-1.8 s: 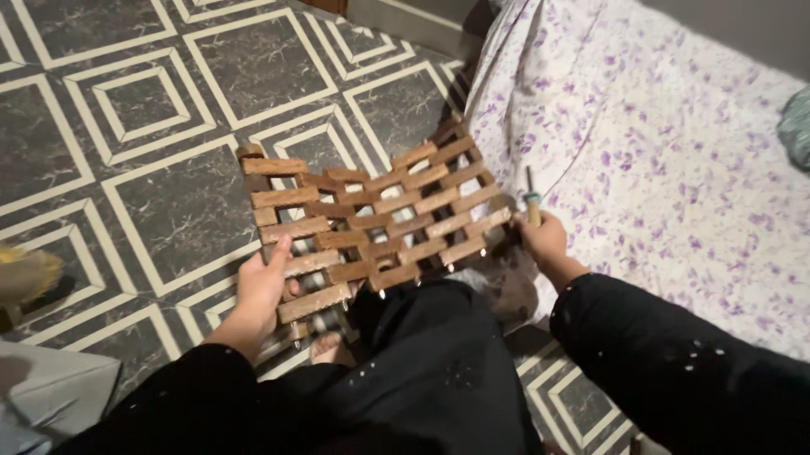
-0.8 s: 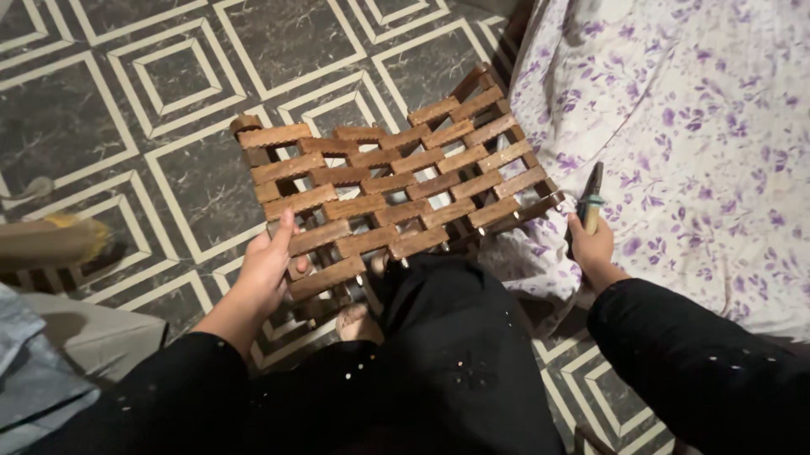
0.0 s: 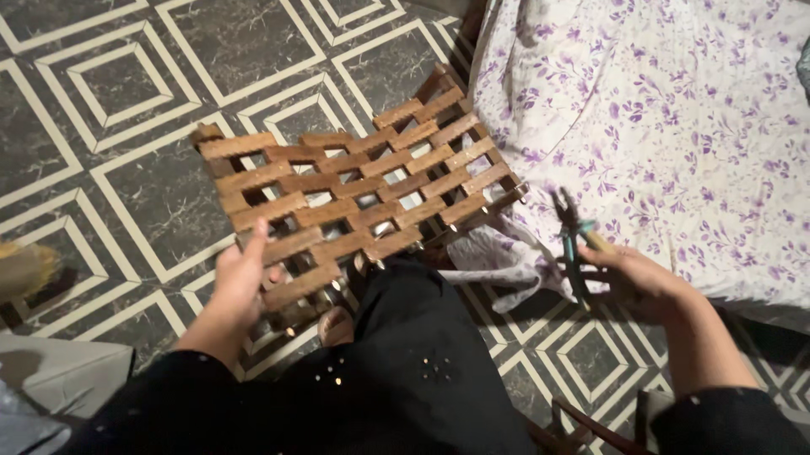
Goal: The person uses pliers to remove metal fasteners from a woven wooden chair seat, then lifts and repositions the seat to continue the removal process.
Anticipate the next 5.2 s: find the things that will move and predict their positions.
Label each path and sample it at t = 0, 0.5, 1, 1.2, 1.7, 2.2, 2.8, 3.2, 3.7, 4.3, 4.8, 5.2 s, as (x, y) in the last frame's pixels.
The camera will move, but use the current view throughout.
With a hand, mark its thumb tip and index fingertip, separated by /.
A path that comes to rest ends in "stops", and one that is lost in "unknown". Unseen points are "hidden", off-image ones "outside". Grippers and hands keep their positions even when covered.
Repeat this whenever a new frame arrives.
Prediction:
woven wooden slat chair seat: (354, 196) (347, 204) (349, 203) (351, 204) (353, 209) (347, 204) (351, 205) (352, 207) (347, 201) (346, 202) (348, 211) (349, 204)
teal and yellow pliers: (576, 240) (498, 272) (509, 249) (510, 252) (510, 248) (502, 249) (505, 246) (503, 248) (498, 254) (508, 247) (501, 258) (519, 253)
left hand: (259, 223)/(267, 240) (253, 231)/(263, 250) (256, 234)/(269, 249) (258, 233)/(268, 252) (269, 241)/(269, 251) (264, 243)/(264, 249) (264, 245)/(269, 250) (267, 243)/(269, 250) (260, 239)/(263, 242) (258, 244)/(258, 245) (260, 253)/(261, 255) (263, 250)/(267, 257)
right hand: (582, 253)/(571, 263) (503, 280)/(500, 291) (508, 260)/(502, 271) (510, 264)/(500, 273) (503, 265)/(511, 276) (506, 261)/(506, 278) (499, 265)/(508, 275) (497, 269)/(507, 277) (498, 265)/(496, 278) (503, 280)/(513, 271) (500, 276)/(495, 284) (518, 264)/(500, 268)

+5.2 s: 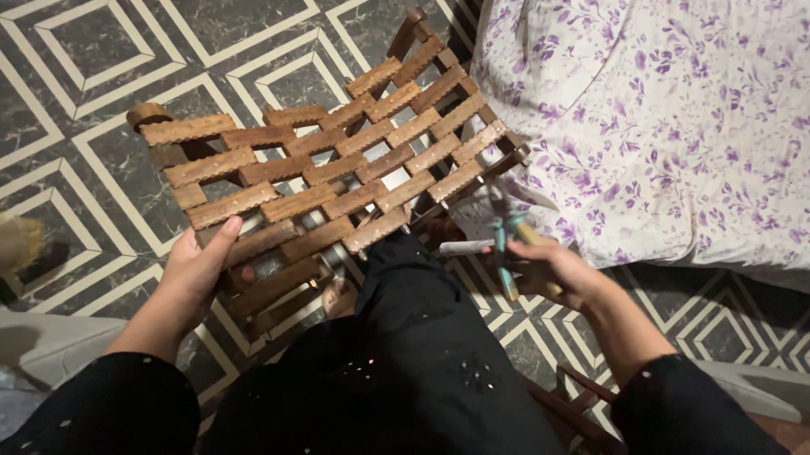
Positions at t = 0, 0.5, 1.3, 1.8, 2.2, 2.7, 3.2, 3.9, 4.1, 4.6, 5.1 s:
teal and yellow pliers: (510, 233) (542, 203) (518, 207) (515, 206) (508, 207) (515, 204) (509, 208) (504, 195) stops
left hand: (235, 222)/(242, 229) (226, 222)/(229, 226) (236, 227)/(235, 231) (236, 229)/(235, 232) (235, 225)/(235, 225) (233, 223)/(233, 225) (236, 223)/(238, 219) stops
right hand: (508, 244)/(490, 247) (541, 209)/(520, 217) (507, 213)/(502, 222) (494, 220)/(491, 233) (490, 213)/(485, 222) (493, 217)/(494, 227) (493, 218)/(487, 221) (488, 200)/(487, 214) stops

